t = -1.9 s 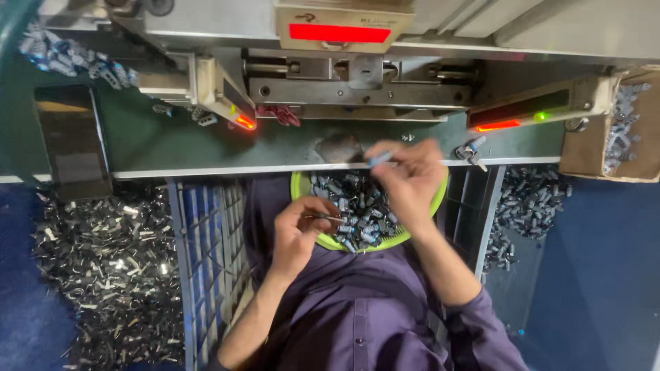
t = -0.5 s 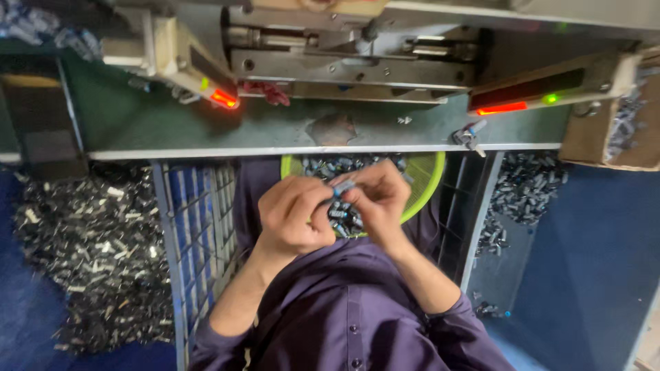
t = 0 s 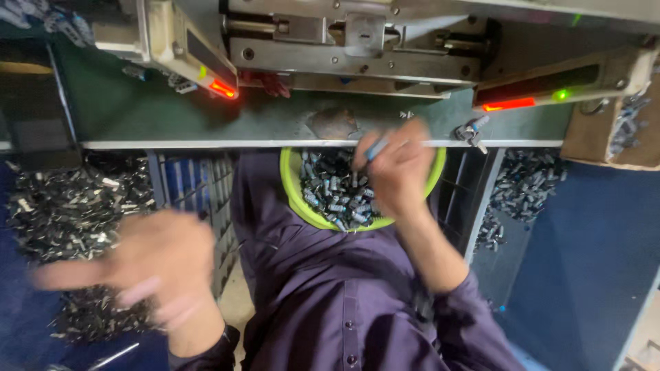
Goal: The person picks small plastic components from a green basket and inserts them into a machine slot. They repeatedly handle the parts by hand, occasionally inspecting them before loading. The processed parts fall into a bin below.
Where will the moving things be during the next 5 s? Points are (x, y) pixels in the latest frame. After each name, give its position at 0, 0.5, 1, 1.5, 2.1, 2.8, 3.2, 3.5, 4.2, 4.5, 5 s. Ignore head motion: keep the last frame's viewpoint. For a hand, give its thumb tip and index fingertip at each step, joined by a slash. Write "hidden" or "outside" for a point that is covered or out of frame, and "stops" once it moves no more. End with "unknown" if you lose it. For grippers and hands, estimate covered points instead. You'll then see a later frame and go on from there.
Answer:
small grey and blue plastic component: (377, 147) (370, 22) (367, 32) (367, 32) hidden hidden hidden hidden hidden hidden hidden
small grey and blue plastic component: hidden hidden hidden (329, 201) (318, 188) (376, 24) (379, 19) (379, 19) hidden hidden hidden
small grey and blue plastic component: hidden hidden hidden hidden hidden hidden (334, 172) (333, 192) (340, 165) (381, 35) (375, 16)
left hand: (102, 311)/(158, 308) (340, 169)/(339, 161) (351, 151)/(351, 144) (314, 178)/(317, 173) (309, 193)/(306, 190) (316, 175)/(329, 188) (323, 173)/(325, 184) (332, 195)/(325, 174) (250, 239)/(269, 222) (248, 208)/(291, 208) (302, 179)/(303, 177)
right hand: (375, 145)/(391, 153) (388, 35)/(378, 21) (369, 190)/(371, 192) (326, 186)/(337, 174) (308, 188)/(315, 177) (389, 26)/(384, 10) (379, 120)/(383, 125) (338, 192)/(340, 181) (338, 162)/(355, 153) (409, 64)/(401, 37) (361, 161)/(351, 175)

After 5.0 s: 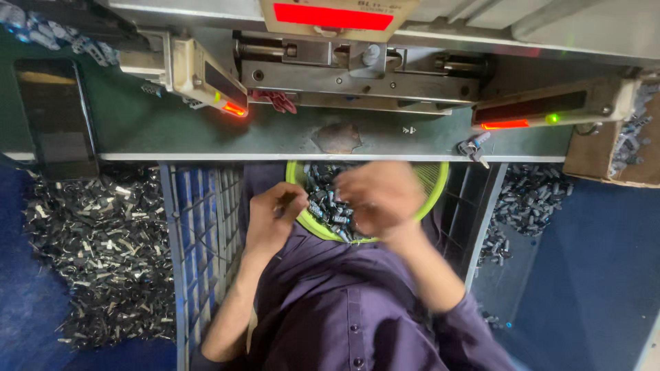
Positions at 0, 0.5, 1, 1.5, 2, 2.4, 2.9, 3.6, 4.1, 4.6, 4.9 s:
small grey and blue plastic component: hidden hidden (344, 206) (347, 200) (376, 56) hidden hidden hidden hidden hidden hidden
small grey and blue plastic component: hidden hidden hidden hidden hidden hidden (334, 213) (335, 180) hidden hidden hidden
left hand: (305, 197)/(306, 195) (342, 149)/(352, 135) (343, 208)/(340, 196) (337, 208)/(332, 205) (319, 207)/(323, 207) (315, 210)/(321, 216) (305, 209)/(295, 210) (287, 200)/(282, 184) (327, 215)/(329, 187) (333, 211)/(340, 190) (328, 208)/(332, 188)
right hand: (359, 182)/(349, 196) (368, 193)/(365, 194) (352, 201)/(356, 204) (343, 198)/(357, 186) (399, 64)/(397, 69) (360, 78)/(357, 42) (314, 211)/(315, 201) (325, 184)/(342, 173) unknown

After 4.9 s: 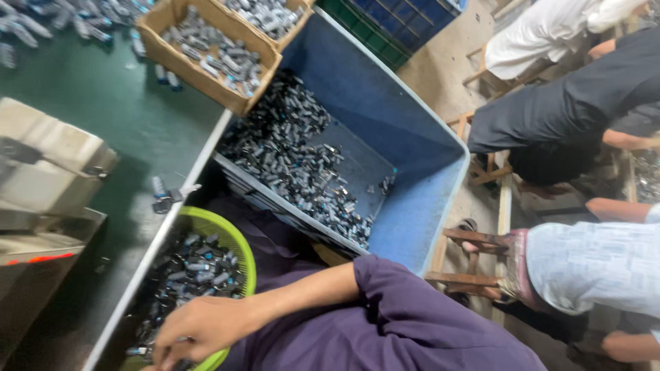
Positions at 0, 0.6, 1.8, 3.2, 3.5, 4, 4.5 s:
small grey and blue plastic component: hidden hidden hidden (117, 324) outside outside outside
left hand: (186, 340)/(162, 331) (176, 346)/(151, 344) (176, 369)/(169, 367) outside (164, 354)/(153, 352) (137, 333)/(123, 335) (150, 363)/(139, 363)
right hand: (161, 369)/(141, 369) outside outside (105, 319)/(118, 309) outside (89, 359)/(55, 370) (172, 315)/(170, 301)

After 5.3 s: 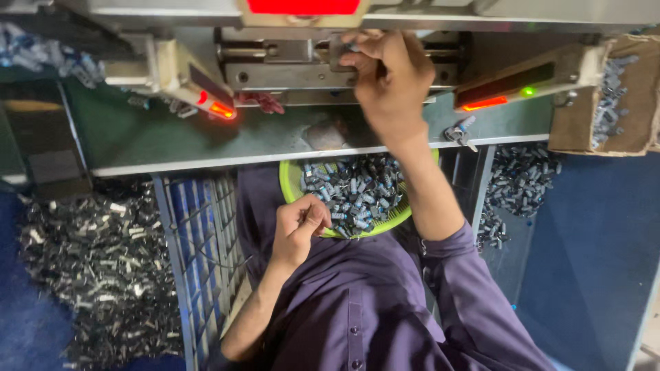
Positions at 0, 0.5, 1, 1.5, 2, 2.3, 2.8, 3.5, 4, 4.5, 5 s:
small grey and blue plastic component: hidden (329, 206) (338, 195) (371, 120) (354, 50) (354, 50) (354, 50) hidden hidden hidden hidden
small grey and blue plastic component: hidden hidden hidden hidden hidden hidden hidden (335, 194) (363, 145) (349, 56) hidden
left hand: (319, 205)/(323, 222) (325, 212)/(319, 210) (319, 204)/(323, 196) (282, 265)/(298, 241) (315, 212)/(311, 198) (306, 192)/(304, 187) (315, 209)/(313, 206) (324, 199)/(320, 192) (308, 196)/(310, 190) (301, 208)/(309, 215) (323, 211)/(312, 201)
right hand: (362, 42)/(361, 42) (333, 202)/(334, 191) (336, 200)/(348, 186) (376, 123)/(391, 117) (357, 146)/(352, 150) (341, 190)/(334, 176) (333, 186)/(321, 171) (336, 198)/(349, 188) (359, 143)/(385, 135) (366, 73)/(357, 59) (330, 213)/(331, 203)

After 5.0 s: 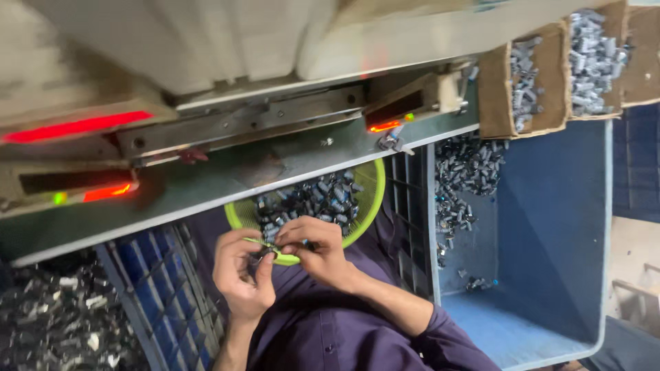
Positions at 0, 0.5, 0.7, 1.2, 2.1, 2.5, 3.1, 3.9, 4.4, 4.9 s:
small grey and blue plastic component: (272, 248) (284, 223) (303, 203) (267, 80) (254, 83) hidden hidden hidden hidden hidden
small grey and blue plastic component: hidden hidden hidden hidden hidden (289, 226) (266, 237) (307, 202) (291, 171) (270, 133)
left hand: (269, 248)/(255, 240) (241, 265)/(242, 257) (144, 358)/(145, 343) (267, 248)/(269, 241) (294, 205)/(290, 195) (275, 236)/(271, 228) (252, 252)/(241, 245) outside (290, 237)/(282, 237) (305, 182)/(306, 169)
right hand: (281, 245)/(278, 236) (277, 231)/(290, 216) (293, 207)/(309, 192) (273, 84)/(254, 76) (315, 218)/(313, 204) (291, 228)/(299, 216) (266, 233)/(279, 214) (301, 216)/(314, 200) unknown

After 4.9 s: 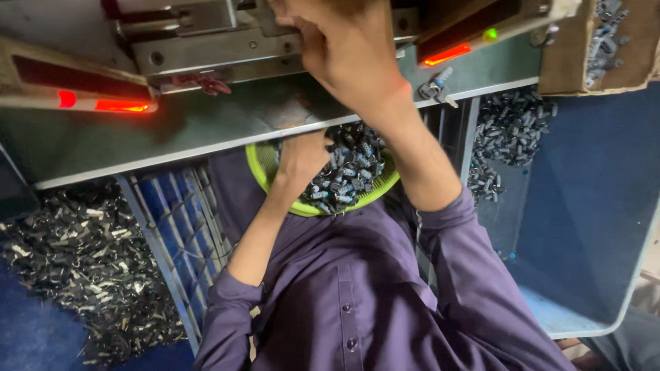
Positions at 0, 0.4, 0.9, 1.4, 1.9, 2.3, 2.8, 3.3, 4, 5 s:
small grey and blue plastic component: (299, 64) (280, 15) (280, 15) hidden hidden hidden hidden hidden hidden hidden
small grey and blue plastic component: hidden (294, 185) (315, 187) hidden hidden hidden (288, 216) (308, 184) (326, 171) hidden
left hand: (331, 130)/(332, 115) (318, 176)/(311, 167) (336, 190)/(333, 180) (328, 205)/(316, 196) (350, 211)/(370, 185) (349, 213)/(372, 184) (310, 216)/(304, 191) (290, 179)/(288, 168) (298, 191)/(312, 176) (273, 193)/(272, 188)
right hand: (331, 43)/(301, 16) (379, 165)/(387, 142) (388, 162)/(399, 138) (384, 174)/(398, 148) (377, 191)/(404, 164) (377, 192)/(412, 171) (377, 185)/(404, 164) (312, 194)/(321, 167) (332, 179)/(343, 162) (299, 123)/(286, 97)

